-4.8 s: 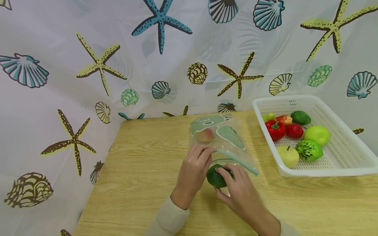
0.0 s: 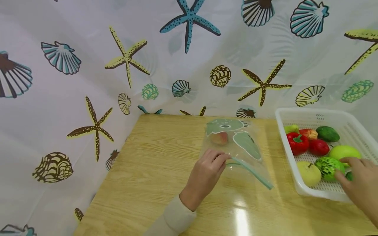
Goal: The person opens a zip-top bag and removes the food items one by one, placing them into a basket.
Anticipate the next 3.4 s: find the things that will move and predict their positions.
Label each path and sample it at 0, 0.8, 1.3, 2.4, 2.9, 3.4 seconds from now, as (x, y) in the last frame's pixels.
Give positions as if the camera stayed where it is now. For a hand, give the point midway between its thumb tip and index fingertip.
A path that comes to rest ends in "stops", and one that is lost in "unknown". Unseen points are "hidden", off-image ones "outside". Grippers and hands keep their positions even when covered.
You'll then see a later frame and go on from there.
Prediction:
right hand: (329, 164) (284, 186) (260, 192) (226, 166) (227, 158) (221, 143)

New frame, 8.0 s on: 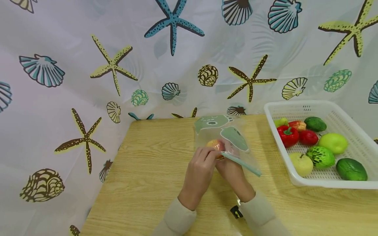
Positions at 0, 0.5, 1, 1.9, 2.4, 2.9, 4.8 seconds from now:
wrinkled yellow-red fruit: hidden (218, 161) (221, 169) (254, 195) (287, 193) (332, 175) hidden

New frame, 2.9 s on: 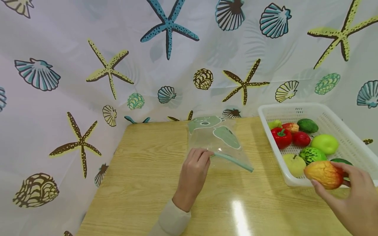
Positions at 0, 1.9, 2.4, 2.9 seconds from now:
wrinkled yellow-red fruit: (324, 174) hidden hidden (314, 173)

